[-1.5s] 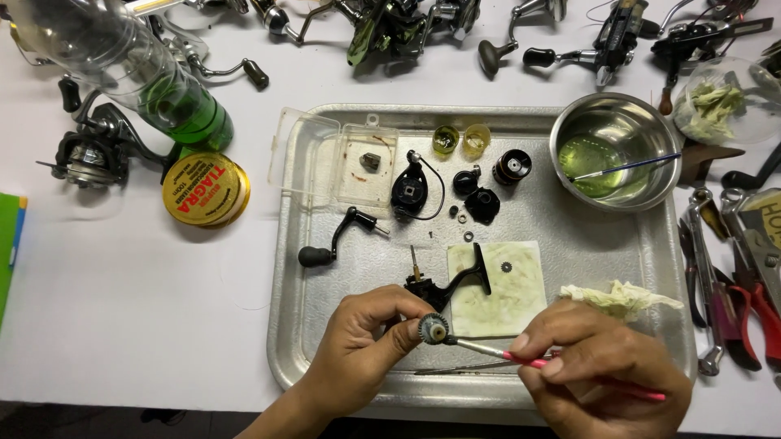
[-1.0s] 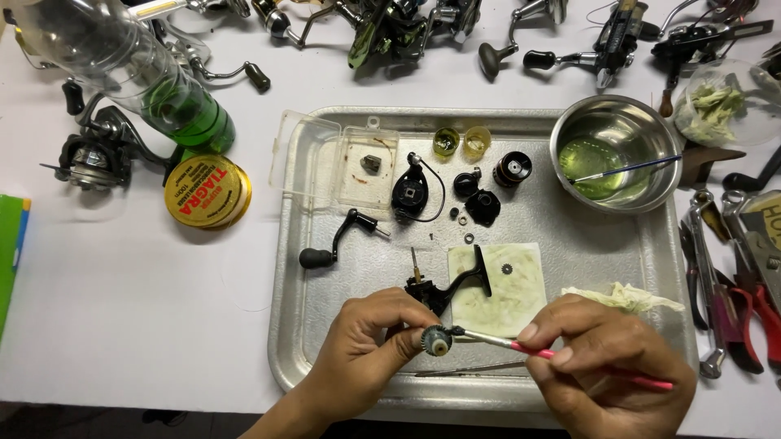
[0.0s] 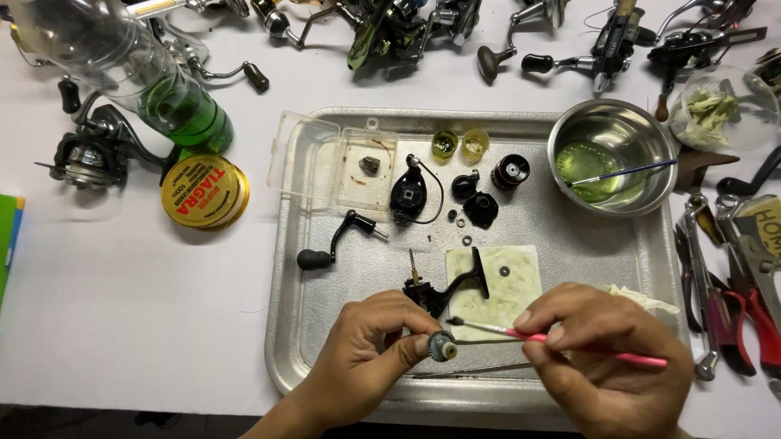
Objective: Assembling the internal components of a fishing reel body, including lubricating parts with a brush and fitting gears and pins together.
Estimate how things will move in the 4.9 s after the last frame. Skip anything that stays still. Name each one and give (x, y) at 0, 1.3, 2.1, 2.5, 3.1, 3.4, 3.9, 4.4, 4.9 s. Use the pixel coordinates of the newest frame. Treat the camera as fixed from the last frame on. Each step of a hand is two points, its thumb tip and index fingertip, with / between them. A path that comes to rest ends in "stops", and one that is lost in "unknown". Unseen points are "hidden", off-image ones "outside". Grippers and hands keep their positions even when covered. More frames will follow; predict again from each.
small metal drive gear with shaft: (442, 346) (420, 302) (431, 311) (430, 312) (427, 321) (426, 326) (427, 322) (423, 308) (414, 303)
pink-handled paintbrush: (555, 341) (536, 137) (512, 370) (511, 373) (522, 375) (538, 358) (571, 321) (492, 112) (469, 122)
left hand: (438, 337)/(449, 347) (415, 305)/(424, 304) (424, 312)/(430, 312) (426, 313)/(430, 312) (423, 319)/(429, 319) (423, 322)/(432, 326) (423, 319)/(433, 323) (414, 310)/(424, 314) (403, 301)/(420, 308)
right hand: (532, 347)/(558, 344) (506, 138)/(521, 127) (484, 362)/(517, 369) (477, 364)/(505, 370) (490, 370)/(515, 372) (499, 357)/(524, 353) (527, 316)/(547, 304) (475, 125)/(477, 109) (458, 134)/(454, 122)

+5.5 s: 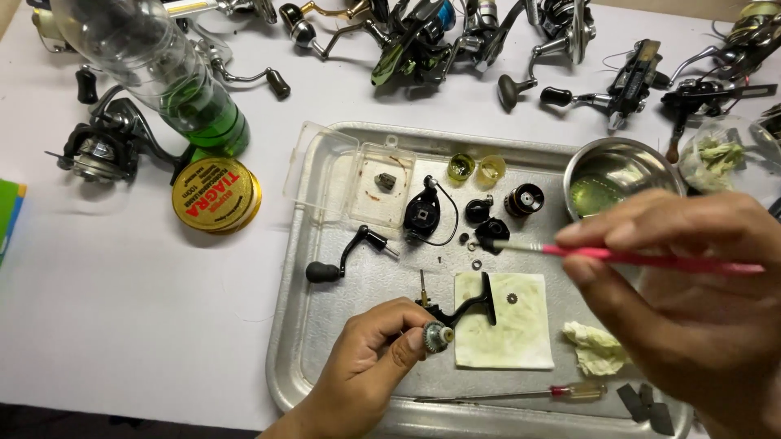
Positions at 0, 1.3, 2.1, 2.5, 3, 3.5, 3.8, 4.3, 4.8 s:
small metal drive gear with shaft: (437, 338) (454, 376) (460, 354) (455, 352) (450, 360) (454, 350) (458, 339) (437, 329) (428, 295)
pink-handled paintbrush: (616, 256) (579, 381) (605, 429) (552, 422) (554, 424) (577, 383) (627, 348) (525, 144) (490, 145)
left hand: (426, 330)/(440, 348) (448, 362)/(465, 379) (448, 351)/(447, 364) (444, 347)/(442, 357) (442, 350)/(449, 362) (444, 349)/(444, 360) (444, 347)/(442, 343) (425, 330)/(421, 325) (417, 297)/(410, 291)
right hand: (573, 266)/(619, 238) (529, 381)/(558, 375) (559, 416)/(599, 415) (511, 404)/(543, 421) (521, 407)/(552, 425) (538, 367)/(568, 383) (591, 338)/(629, 343) (506, 149)/(521, 127) (474, 155)/(478, 140)

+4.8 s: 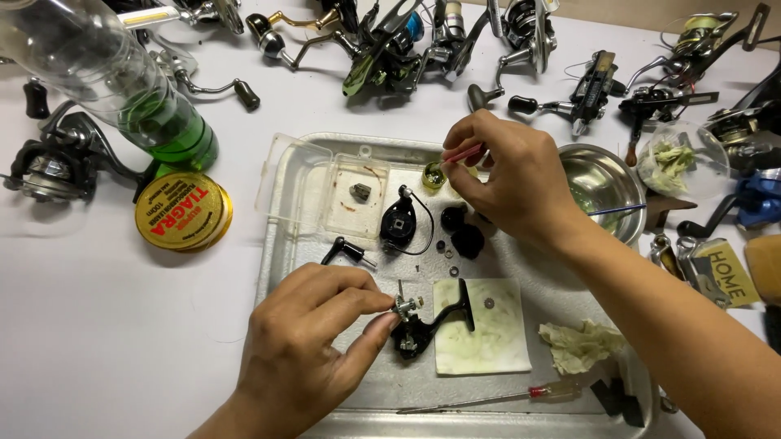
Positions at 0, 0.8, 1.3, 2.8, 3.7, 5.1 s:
small metal drive gear with shaft: (405, 307) (453, 272) (456, 293) (461, 300) (462, 301) (435, 277)
pink-handled paintbrush: (461, 155) (588, 298) (564, 352) (557, 358) (559, 365) (458, 155)
left hand: (394, 310)/(387, 304) (442, 278)/(431, 271) (444, 287)/(432, 294) (458, 299)/(439, 302) (456, 300)/(441, 302) (429, 278)/(420, 286)
right hand: (446, 165)/(449, 151) (556, 287)/(602, 293) (524, 337)/(569, 352) (519, 346)/(551, 352) (516, 345)/(551, 357) (439, 162)/(452, 153)

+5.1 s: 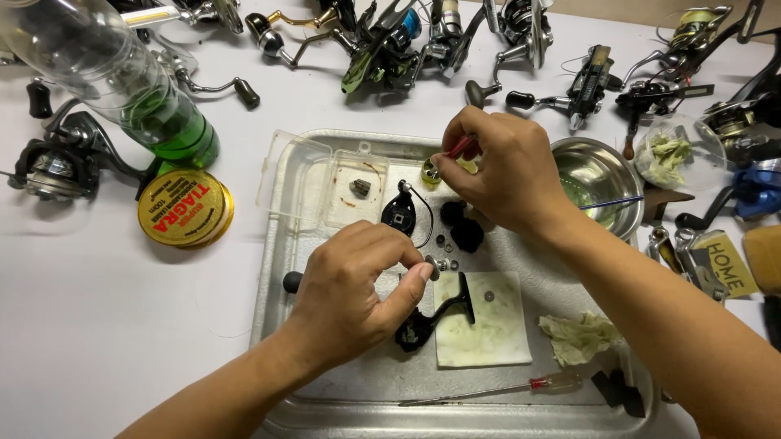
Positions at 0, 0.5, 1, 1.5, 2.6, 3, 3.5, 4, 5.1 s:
small metal drive gear with shaft: (434, 267) (435, 266) (442, 267) (443, 269) (450, 275) (454, 279) (456, 282) (459, 284) (454, 280)
pink-handled paintbrush: (456, 149) (488, 144) (545, 337) (525, 345) (540, 340) (542, 344) (550, 343) (549, 348) (516, 177)
left hand: (428, 268)/(419, 276) (427, 266)/(419, 277) (433, 268)/(426, 282) (433, 269)/(424, 281) (441, 281)/(434, 283) (447, 284)/(439, 279) (453, 287)/(442, 282) (454, 286)/(443, 284) (446, 281)/(436, 283)
right hand: (437, 156)/(450, 147) (466, 149)/(480, 144) (509, 326)/(538, 329) (491, 332)/(517, 339) (499, 320)/(530, 336) (501, 320)/(530, 337) (506, 319)/(538, 335) (505, 316)/(541, 340) (488, 179)/(503, 173)

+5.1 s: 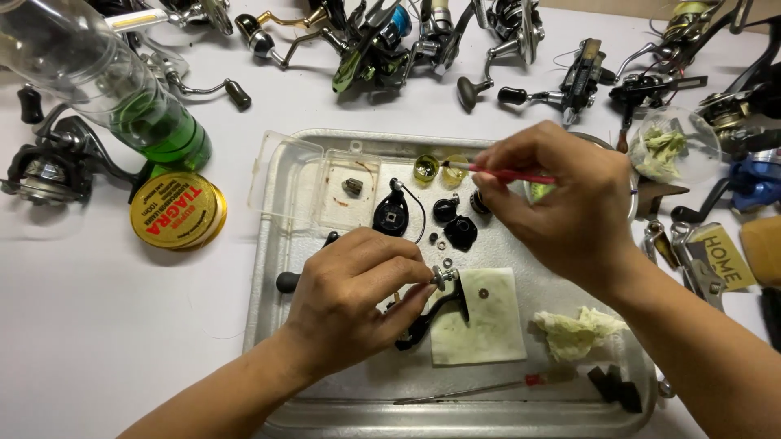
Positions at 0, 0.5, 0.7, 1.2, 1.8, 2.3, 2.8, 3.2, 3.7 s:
small metal drive gear with shaft: (442, 278) (438, 276) (440, 275) (439, 272) (447, 286) (448, 288) (450, 296) stops
pink-handled paintbrush: (503, 173) (448, 156) (449, 159) (550, 222) (551, 328) (545, 343) (550, 336) (549, 332) (545, 357)
left hand: (433, 279)/(424, 281) (430, 278)/(421, 279) (431, 276)/(421, 278) (430, 274)/(421, 277) (436, 284)/(431, 285) (436, 281)/(431, 292) (438, 289)/(433, 307) (439, 291)/(435, 306) (444, 298)/(435, 300)
right hand: (475, 175)/(490, 169) (438, 161)/(438, 153) (437, 165)/(438, 156) (513, 219)/(536, 214) (491, 304)/(532, 327) (489, 309)/(523, 335) (490, 302)/(524, 329) (489, 305)/(523, 330) (491, 318)/(523, 343)

